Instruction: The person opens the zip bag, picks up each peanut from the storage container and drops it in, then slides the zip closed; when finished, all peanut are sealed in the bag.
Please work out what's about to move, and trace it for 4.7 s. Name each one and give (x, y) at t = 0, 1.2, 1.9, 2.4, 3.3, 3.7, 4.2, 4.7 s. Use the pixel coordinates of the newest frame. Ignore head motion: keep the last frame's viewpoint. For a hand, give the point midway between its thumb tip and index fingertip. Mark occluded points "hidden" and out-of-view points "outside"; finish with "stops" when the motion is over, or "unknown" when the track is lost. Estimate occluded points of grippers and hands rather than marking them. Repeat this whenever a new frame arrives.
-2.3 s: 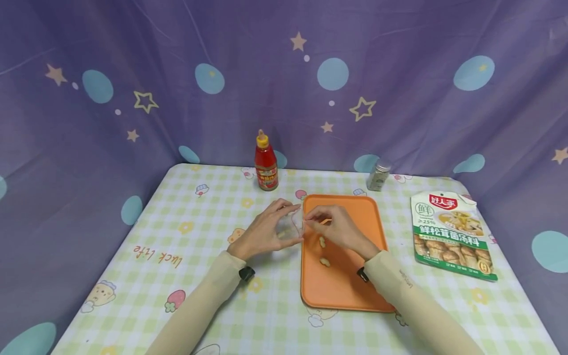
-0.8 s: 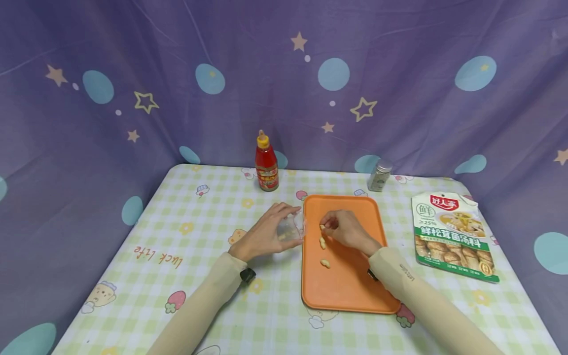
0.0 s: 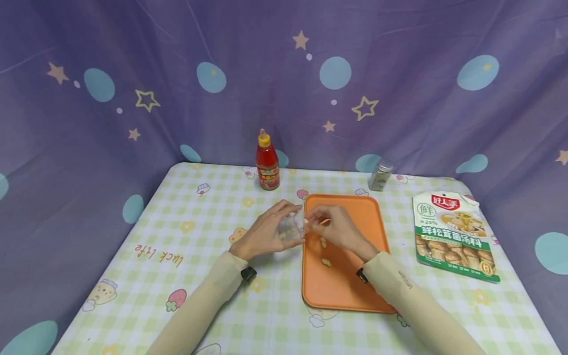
pale peanut: (323, 242) (323, 242) (324, 242) (321, 240) (314, 225) (306, 219) hidden hidden
right hand: (299, 221) (302, 226) (317, 237) (313, 243) (306, 227) (298, 221) (296, 221) (306, 223)

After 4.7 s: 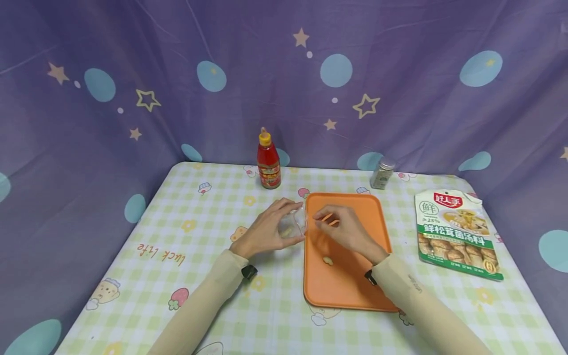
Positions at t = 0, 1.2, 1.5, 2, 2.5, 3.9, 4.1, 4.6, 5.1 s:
pale peanut: (328, 260) (325, 266) (324, 265) (319, 238) (307, 222) hidden hidden hidden hidden
left hand: (297, 222) (298, 223) (298, 223) (300, 226) (300, 225) (300, 224) (301, 224) (304, 222) (299, 208)
right hand: (308, 221) (315, 268) (316, 267) (311, 241) (300, 224) (301, 217) (299, 218) (300, 220) (304, 219)

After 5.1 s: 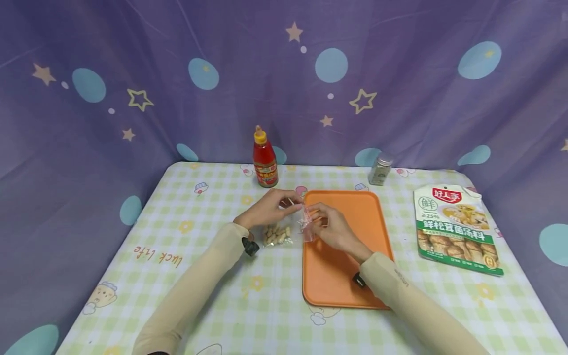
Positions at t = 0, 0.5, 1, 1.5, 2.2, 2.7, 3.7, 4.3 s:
clear plastic zip bag: (288, 230) (286, 231) (283, 245) (278, 243) (275, 244) (275, 245) (276, 240) (278, 240)
left hand: (297, 207) (291, 207) (282, 217) (271, 213) (267, 213) (265, 214) (261, 212) (260, 213)
right hand: (302, 218) (301, 220) (296, 223) (278, 215) (270, 216) (274, 219) (288, 222) (293, 220)

